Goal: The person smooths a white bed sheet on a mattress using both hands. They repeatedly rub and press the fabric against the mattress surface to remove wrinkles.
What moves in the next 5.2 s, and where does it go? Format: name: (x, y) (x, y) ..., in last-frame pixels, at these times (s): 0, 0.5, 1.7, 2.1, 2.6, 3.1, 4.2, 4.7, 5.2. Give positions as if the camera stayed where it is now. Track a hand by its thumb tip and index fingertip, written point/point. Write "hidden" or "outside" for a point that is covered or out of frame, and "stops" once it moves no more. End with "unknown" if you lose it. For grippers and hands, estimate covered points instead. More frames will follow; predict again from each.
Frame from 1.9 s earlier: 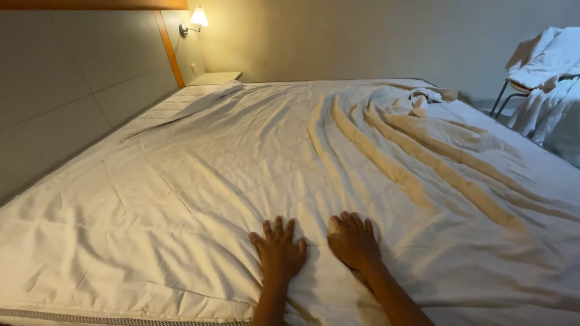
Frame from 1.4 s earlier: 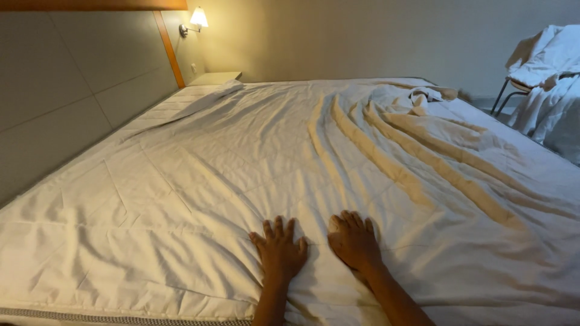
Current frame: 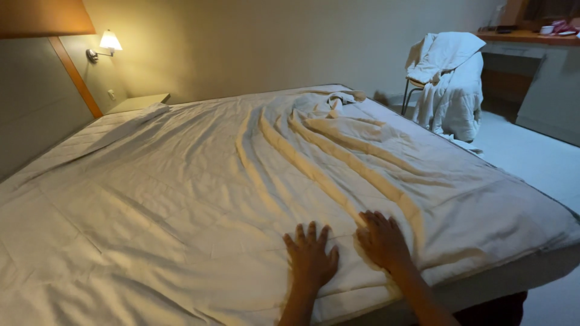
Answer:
white bed sheet: (249, 192) (249, 195) (255, 182) (277, 174) (295, 180) (309, 180) (320, 176) (318, 173) (317, 166)
left hand: (335, 249)/(325, 227) (338, 252)/(327, 229) (333, 251)/(324, 227) (335, 247)/(329, 226) (369, 223)/(338, 210) (371, 223)/(344, 210) (369, 232)/(344, 220) (370, 221)/(347, 208) (393, 206)/(376, 191)
right hand: (360, 233)/(364, 214) (366, 234)/(369, 220) (366, 234)/(367, 222) (370, 234)/(372, 219) (416, 212)/(422, 201) (416, 215)/(420, 200) (418, 222)/(420, 201) (417, 221)/(423, 198) (430, 203)/(425, 200)

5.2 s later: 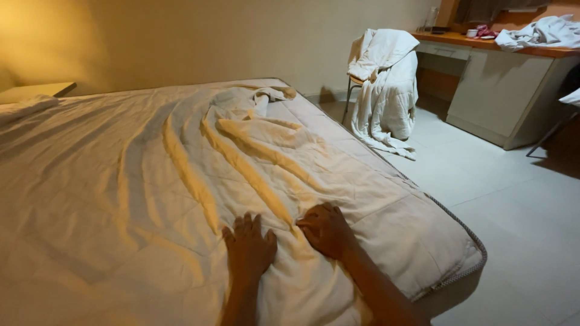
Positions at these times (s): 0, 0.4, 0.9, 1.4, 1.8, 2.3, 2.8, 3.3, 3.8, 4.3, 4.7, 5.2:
white bed sheet: (174, 192) (178, 190) (180, 191) (181, 193) (186, 189) (183, 188) (186, 193) (186, 196) (185, 193) (191, 191) (191, 189) (192, 183)
left hand: (270, 232)/(255, 215) (276, 232)/(253, 213) (284, 235)/(259, 214) (278, 234)/(276, 218) (283, 231)/(280, 214) (324, 261)/(321, 233) (333, 267)/(322, 235) (333, 255)/(309, 229) (343, 267)/(342, 231) (361, 250)/(343, 224) (362, 254)/(352, 225) (365, 253)/(351, 221)
right hand: (303, 230)/(300, 227) (302, 228)/(301, 212) (302, 230)/(300, 213) (311, 231)/(306, 215) (318, 227)/(314, 214) (343, 249)/(341, 236) (347, 250)/(351, 229) (379, 227)/(381, 210) (375, 230)/(382, 216) (372, 234)/(381, 213) (373, 237)/(381, 215) (377, 237)/(385, 215)

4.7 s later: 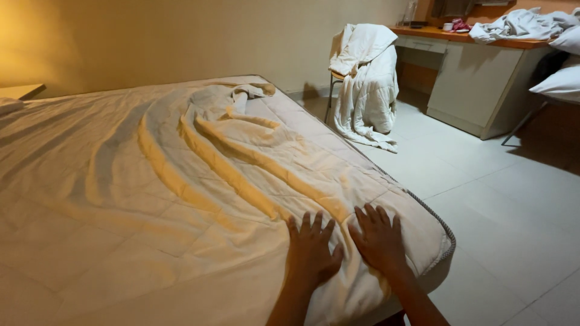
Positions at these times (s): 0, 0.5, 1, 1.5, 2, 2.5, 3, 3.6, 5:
left hand: (341, 248)/(331, 219) (344, 247)/(329, 216) (350, 256)/(338, 221) (352, 251)/(341, 218) (351, 247)/(339, 215) (351, 250)/(339, 218) (351, 250)/(339, 218) (351, 252)/(338, 219) (344, 228)/(334, 203)
right hand: (352, 230)/(359, 208) (356, 230)/(363, 208) (358, 236)/(367, 213) (359, 234)/(368, 211) (354, 230)/(364, 206) (356, 234)/(365, 211) (357, 235)/(367, 212) (357, 237)/(366, 212) (352, 215)/(355, 198)

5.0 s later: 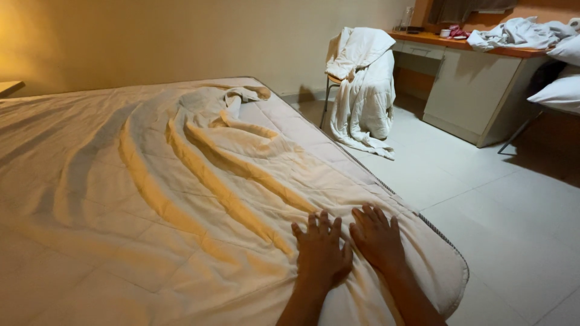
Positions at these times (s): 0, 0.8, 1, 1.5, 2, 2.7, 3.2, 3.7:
left hand: (348, 244)/(337, 217) (349, 249)/(341, 219) (347, 252)/(341, 222) (354, 261)/(346, 229) stops
right hand: (354, 228)/(357, 211) (354, 225)/(364, 206) (355, 232)/(365, 209) stops

